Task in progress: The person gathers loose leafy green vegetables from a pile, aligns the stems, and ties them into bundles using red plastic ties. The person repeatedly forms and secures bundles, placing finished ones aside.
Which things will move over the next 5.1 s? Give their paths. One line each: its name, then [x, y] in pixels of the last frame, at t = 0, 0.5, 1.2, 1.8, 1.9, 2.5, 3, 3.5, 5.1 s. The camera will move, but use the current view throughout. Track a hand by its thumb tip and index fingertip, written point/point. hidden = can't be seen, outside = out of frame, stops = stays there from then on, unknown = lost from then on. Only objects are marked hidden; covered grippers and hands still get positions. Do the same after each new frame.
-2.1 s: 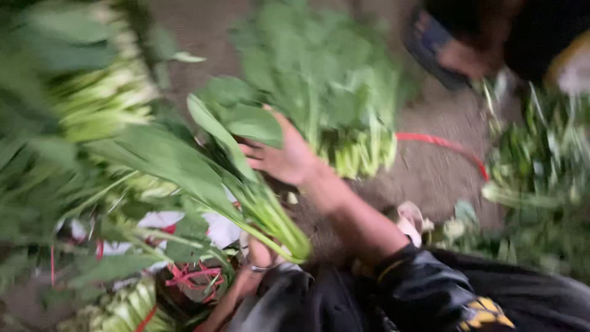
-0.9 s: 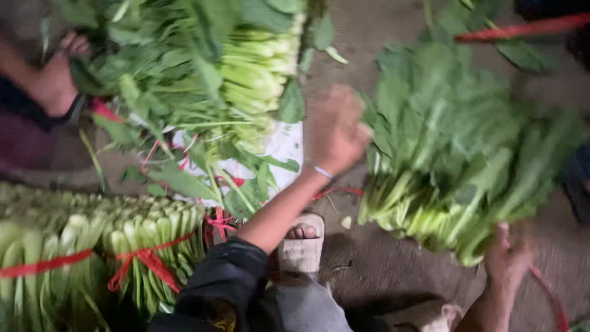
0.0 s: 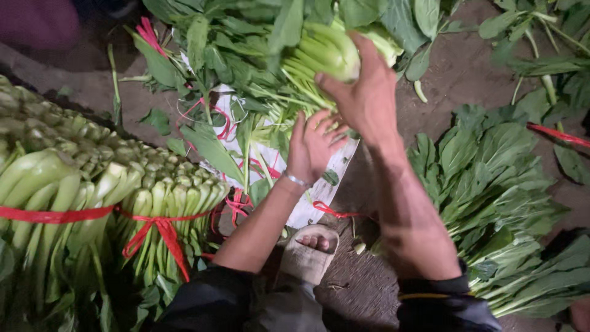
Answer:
bunch of thick-stemmed greens: [309, 46] [338, 84] [136, 132] [104, 188] [115, 174] [155, 139] [145, 148] [143, 144] [293, 142]
left hand: [300, 109]/[328, 106] [258, 164]/[318, 134] [161, 183]/[193, 140] [104, 241]/[145, 159] [113, 247]/[148, 152] [158, 196]/[186, 134] [148, 201]/[177, 143] [144, 187]/[177, 148] [313, 181]/[337, 162]
right hand: [327, 87]/[356, 48] [350, 170]/[407, 74] [311, 140]/[324, 98] [337, 76]/[336, 84] [330, 102]/[334, 101] [292, 151]/[313, 122] [332, 139]/[343, 80] [413, 226]/[435, 200] unknown

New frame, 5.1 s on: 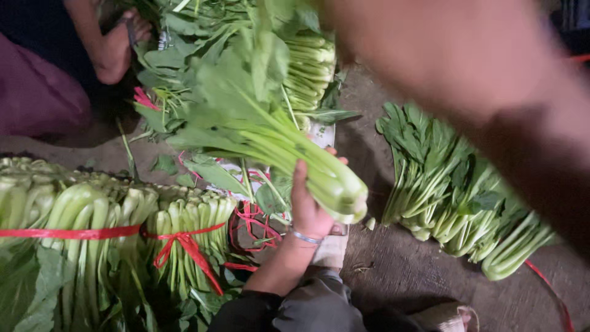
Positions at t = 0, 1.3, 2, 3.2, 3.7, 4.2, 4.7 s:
bunch of thick-stemmed greens: [272, 138] [566, 234] [534, 230] stops
red plastic tie: [549, 286] [549, 286] [549, 286] [549, 286] [549, 286] [549, 286] [520, 323]
left hand: [297, 163]/[315, 144] [541, 272]/[531, 244] [446, 204]/[446, 222] [271, 248]/[260, 238] unknown

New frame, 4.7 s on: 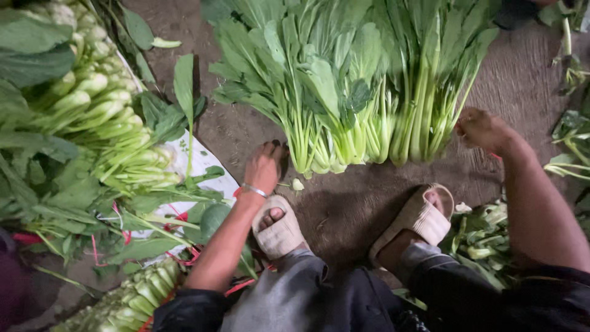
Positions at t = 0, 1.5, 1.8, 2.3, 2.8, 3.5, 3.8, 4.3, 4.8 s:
bunch of thick-stemmed greens: [429, 83] [429, 83] [429, 83] [380, 82] [361, 59] hidden hidden hidden hidden
red plastic tie: [493, 154] [442, 117] [414, 109] [179, 174] stops
left hand: [283, 154]/[284, 148] [219, 141]/[214, 140] [246, 134]/[242, 127] [299, 175]/[291, 167] [318, 190]/[318, 181] [140, 98]/[108, 83] [129, 151]/[112, 149] [95, 114]/[115, 110] [38, 153]/[3, 183]
right hand: [458, 126]/[454, 125] [428, 108]/[427, 105] [425, 101]/[421, 91] [369, 118]/[404, 85] [334, 118]/[352, 78] [253, 87]/[247, 70] [104, 117]/[80, 74] [52, 104]/[38, 78] [95, 113]/[57, 82]

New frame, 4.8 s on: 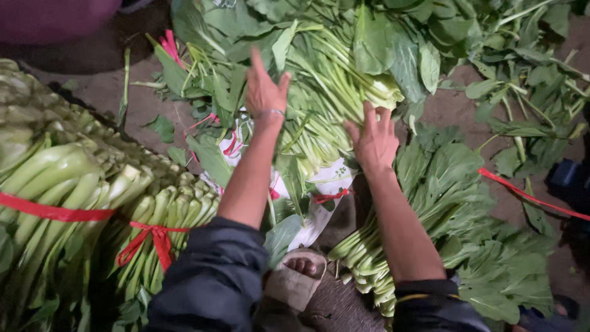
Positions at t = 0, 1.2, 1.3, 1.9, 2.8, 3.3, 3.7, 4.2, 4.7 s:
bunch of slender leafy greens: hidden [278, 147] [253, 139] [259, 146] [240, 136] [224, 145] [291, 182] [402, 219] [440, 295]
left hand: [289, 66]/[251, 43] [260, 185]/[306, 168] [258, 166]/[279, 143] [273, 184]/[290, 166] [259, 187]/[275, 162] [276, 192]/[293, 170] [308, 217]/[324, 198] [350, 291]/[360, 263] [393, 329]/[390, 291]
right hand: [352, 114]/[375, 89] [280, 196]/[279, 170] [296, 226]/[289, 198] [354, 113]/[383, 85] unknown

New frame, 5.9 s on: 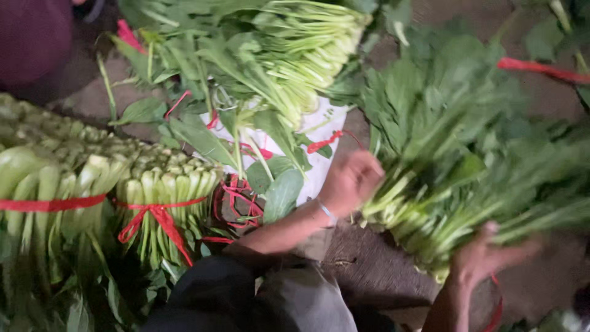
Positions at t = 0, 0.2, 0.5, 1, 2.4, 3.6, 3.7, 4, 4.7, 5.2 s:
bunch of pale-stemmed greens: hidden [261, 83] [261, 83] [268, 73] [188, 146] [168, 138] [156, 143] [166, 137] [217, 128] [154, 148]
left hand: [375, 173]/[373, 174] [296, 107]/[267, 106] [273, 123]/[255, 110] [271, 188]/[272, 169] [210, 171]/[232, 150] [207, 171]/[223, 151] [200, 169]/[214, 149] [188, 156]/[209, 149] [216, 173]/[253, 155] [163, 216]/[196, 146]
right hand: [502, 213]/[558, 221] [484, 167]/[521, 162] [291, 134]/[315, 86] [298, 105]/[301, 70] [274, 154]/[273, 119] [301, 86]/[326, 70] [306, 98]/[324, 67] [330, 104]/[323, 69] [258, 208]/[240, 182] [292, 101]/[317, 80]

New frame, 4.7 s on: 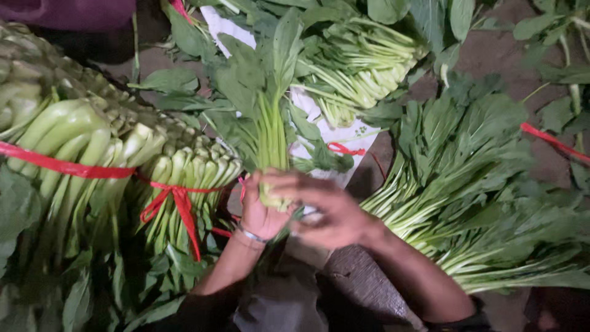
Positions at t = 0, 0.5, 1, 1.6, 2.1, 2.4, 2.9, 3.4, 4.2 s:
bunch of pale-stemmed greens: [267, 124] [207, 133] [207, 128] [247, 100] [348, 132] [374, 153] [523, 275] [435, 236] [458, 267]
left hand: [247, 167]/[286, 157] [202, 205]/[246, 139] [200, 194]/[242, 136] [261, 170]/[297, 148] [352, 203]/[366, 184] [357, 216]/[362, 184] [480, 326]/[490, 272] [396, 250]/[395, 219] [416, 273]/[442, 258]
right hand: [298, 215]/[289, 186] [324, 111]/[353, 97] [349, 106]/[362, 76] [473, 90]/[506, 14] [398, 177]/[424, 144] [439, 251]/[442, 209] outside [419, 296]/[429, 289] [467, 322]/[500, 322]

